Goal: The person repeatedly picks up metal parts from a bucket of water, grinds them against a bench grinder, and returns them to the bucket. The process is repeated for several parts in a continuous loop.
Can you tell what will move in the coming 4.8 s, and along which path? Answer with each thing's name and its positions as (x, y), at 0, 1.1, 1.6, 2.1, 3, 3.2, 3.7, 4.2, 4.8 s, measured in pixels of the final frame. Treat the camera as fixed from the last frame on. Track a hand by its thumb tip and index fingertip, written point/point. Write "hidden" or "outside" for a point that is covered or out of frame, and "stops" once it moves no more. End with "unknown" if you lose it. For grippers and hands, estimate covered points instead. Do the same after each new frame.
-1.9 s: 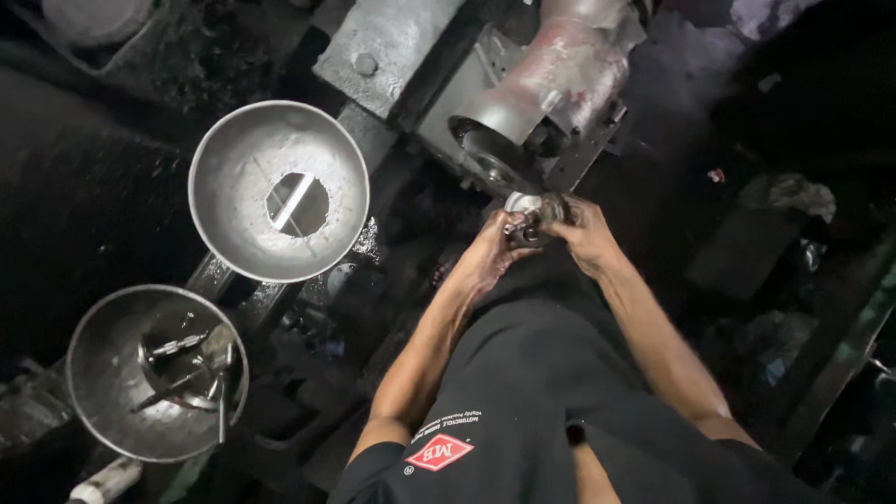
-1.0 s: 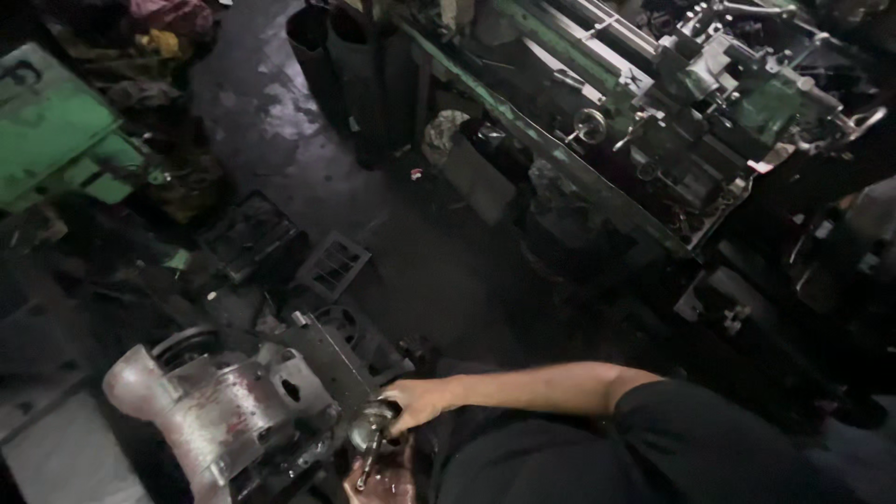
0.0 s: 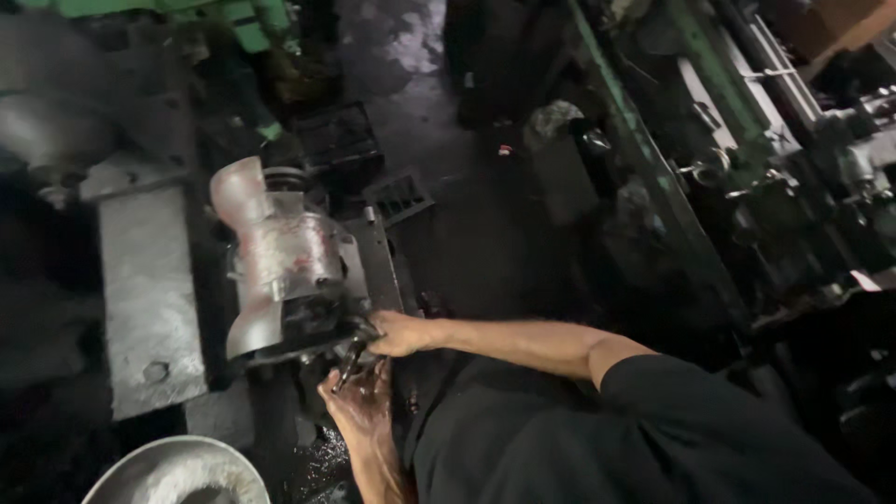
steel crankshaft half (disc with polished shaft): (357, 347) (398, 253) (405, 242) (399, 256) (398, 253) (396, 245) (400, 261) (391, 252) (391, 248)
left hand: (330, 372)/(354, 357) (373, 273)/(394, 262) (377, 259)/(398, 246) (384, 271)/(394, 258) (380, 269)/(389, 253) (365, 255)/(387, 240) (385, 281)/(393, 261) (366, 267)/(389, 247) (368, 263)/(396, 246)
right hand: (375, 348)/(370, 338) (411, 262)/(395, 250) (414, 248)/(400, 236) (418, 256)/(402, 238) (419, 251)/(408, 239) (410, 233)/(401, 226) (410, 257)/(394, 239) (403, 246)/(395, 236) (400, 244)/(391, 235)

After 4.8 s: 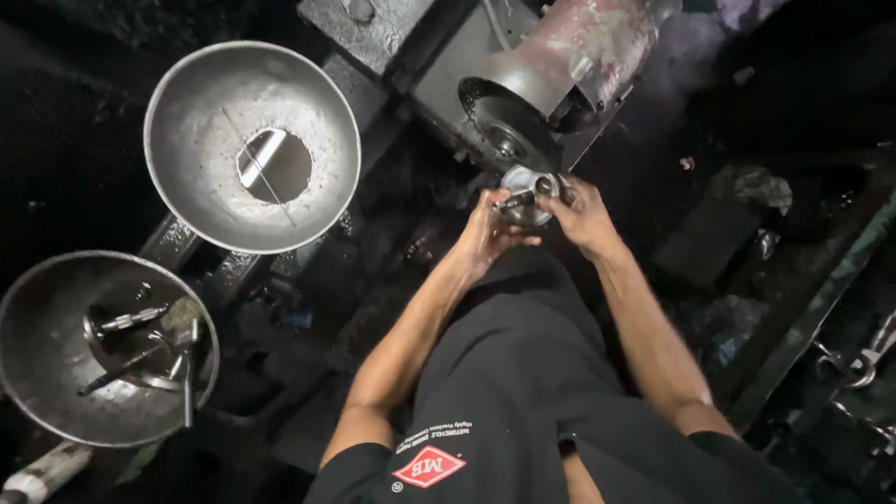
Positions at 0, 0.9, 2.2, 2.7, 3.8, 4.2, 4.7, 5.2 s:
steel crankshaft half (disc with polished shaft): (529, 197) (529, 213) (423, 249) (445, 241) (534, 213) (530, 220) (521, 215) (515, 206)
left hand: (504, 193)/(529, 197) (515, 227)/(514, 207) (389, 252)/(414, 251) (417, 229)/(441, 233) (500, 212)/(522, 210) (492, 210)/(530, 216) (471, 206)/(517, 199) (460, 208)/(506, 190)
right hand: (540, 202)/(537, 185) (538, 219)/(535, 202) (431, 260)/(433, 238) (453, 248)/(459, 241) (538, 222)/(538, 203) (535, 232)/(531, 211) (526, 224)/(527, 207) (521, 218)/(529, 189)

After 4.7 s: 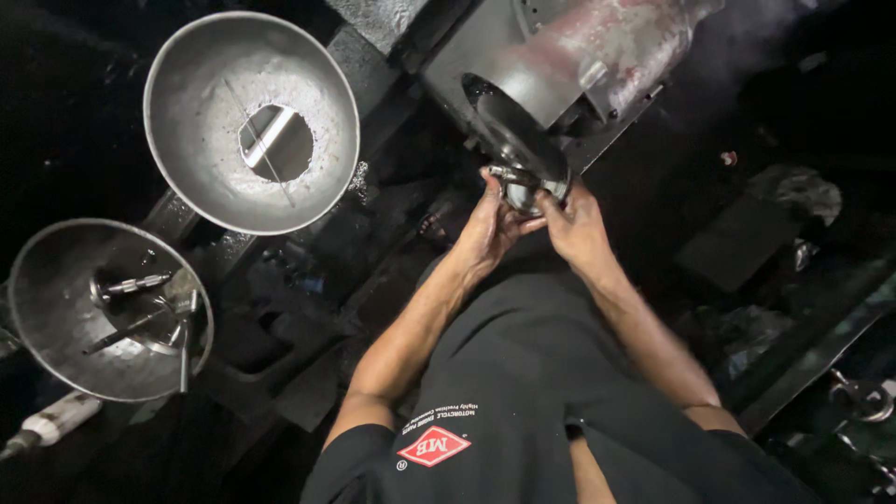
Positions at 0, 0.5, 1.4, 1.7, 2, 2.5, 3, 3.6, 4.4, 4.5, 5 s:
steel crankshaft half (disc with polished shaft): (536, 186) (531, 177) (554, 186) (557, 217) (540, 192) (544, 185) (535, 188) (565, 206) (544, 186) (540, 185) (569, 204)
left hand: (485, 172)/(534, 169) (474, 173)/(523, 158) (491, 183)/(549, 181) (494, 217)/(544, 190) (468, 187)/(528, 181) (480, 181)/(537, 177) (472, 181)/(533, 175) (506, 199)/(552, 183) (481, 181)/(545, 185) (474, 182)/(539, 182) (505, 196)/(553, 194)
right hand: (540, 195)/(543, 178) (536, 190)/(547, 159) (552, 207)/(580, 171) (547, 237)/(566, 205) (537, 202)/(540, 199) (544, 195)/(549, 180) (536, 198)/(550, 192) (553, 227)/(569, 192) (539, 207)/(547, 185) (533, 206)/(537, 193) (553, 230)/(588, 191)

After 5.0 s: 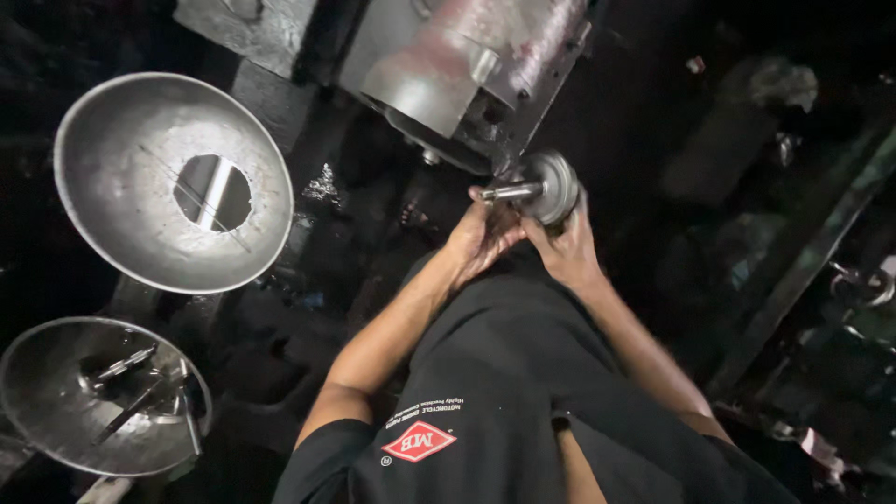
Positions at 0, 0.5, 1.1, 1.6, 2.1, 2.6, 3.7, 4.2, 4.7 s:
steel crankshaft half (disc with polished shaft): (542, 189) (521, 166) (508, 167) (566, 184) (497, 173) (498, 170) (487, 168) (556, 206) (526, 183)
left hand: (475, 193)/(527, 180) (449, 175)/(518, 160) (440, 173)/(506, 162) (503, 184)/(548, 169) (435, 180)/(483, 164) (439, 179)/(492, 160) (414, 175)/(486, 163) (516, 196)/(543, 197) (533, 176)/(536, 201)
right hand: (529, 218)/(559, 173) (517, 183)/(519, 163) (508, 179)/(516, 161) (553, 208)/(582, 170) (491, 196)/(489, 188) (495, 194)/(495, 159) (486, 185)/(492, 179) (533, 228)/(562, 180) (509, 181)/(515, 167)

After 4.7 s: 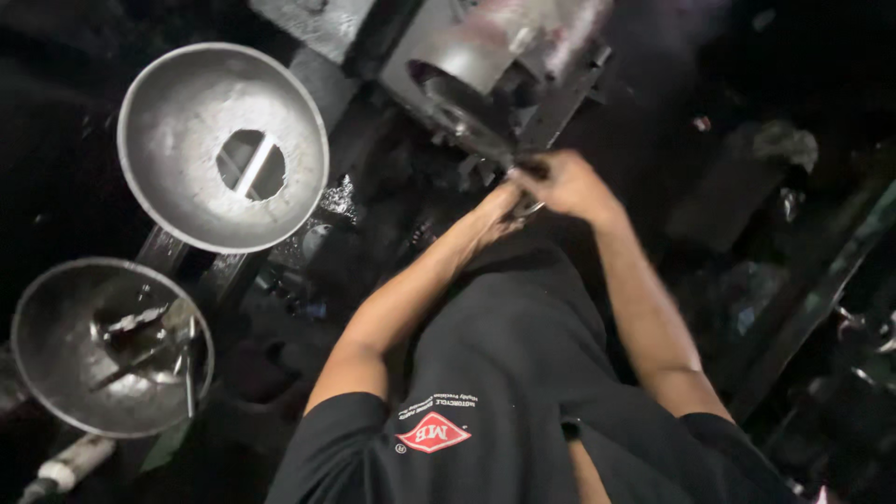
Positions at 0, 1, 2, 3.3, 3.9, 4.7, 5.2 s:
steel crankshaft half (disc with polished shaft): (526, 182) (410, 280) (282, 465) (128, 319) (81, 328) (104, 332) (130, 309)
dark-handled cleaning brush: (165, 358) (165, 358) (153, 288) (1, 266) (110, 347) (38, 290) (123, 364)
left hand: (531, 178)/(534, 202) (371, 281)/(396, 266) (236, 503)/(241, 479) (26, 349)/(60, 313) (1, 390)/outside (14, 381)/(20, 336) (54, 359)/(80, 309)
right hand: (514, 175)/(519, 163) (420, 310)/(393, 320) (157, 316)/(154, 303) (27, 302)/(5, 299) (108, 349)/(76, 355) (56, 311)/(34, 314) (130, 362)/(98, 366)

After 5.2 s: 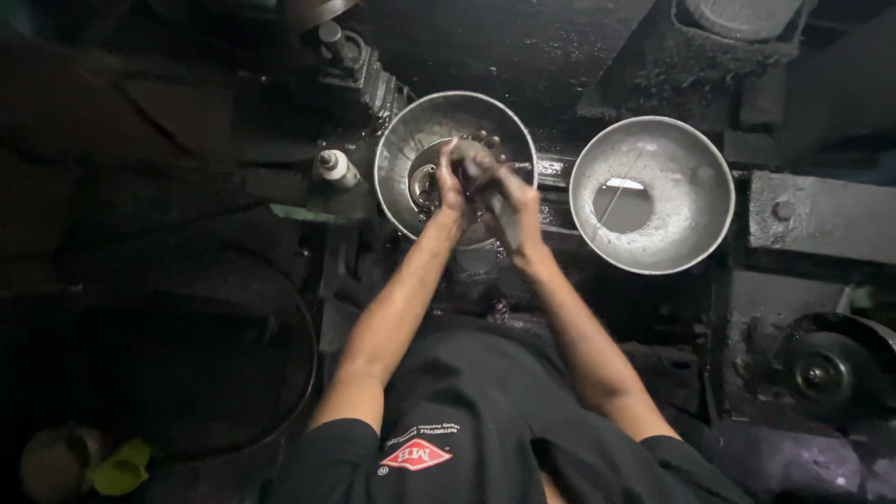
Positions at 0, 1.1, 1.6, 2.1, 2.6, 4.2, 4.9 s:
steel crankshaft half (disc with polished shaft): (469, 165) (493, 189) (506, 214) stops
dark-handled cleaning brush: (493, 196) (539, 166) (522, 210) (547, 187) (561, 207) stops
steel crankshaft half (disc with dark shaft): hidden (450, 176) (473, 190) (461, 162) (515, 167) (525, 155) (547, 182)
left hand: (447, 142)/(478, 140) (503, 178)/(495, 166) (453, 199)/(460, 173) (450, 167)/(446, 154) (510, 165)/(510, 141) (455, 164)/(474, 155) (529, 194)/(533, 210)
right hand: (491, 199)/(489, 182) (538, 158)/(556, 135) (576, 179)/(595, 169) (576, 223)/(594, 189) (604, 224)/(628, 199) (617, 241)/(610, 219) (668, 377)/(660, 356)

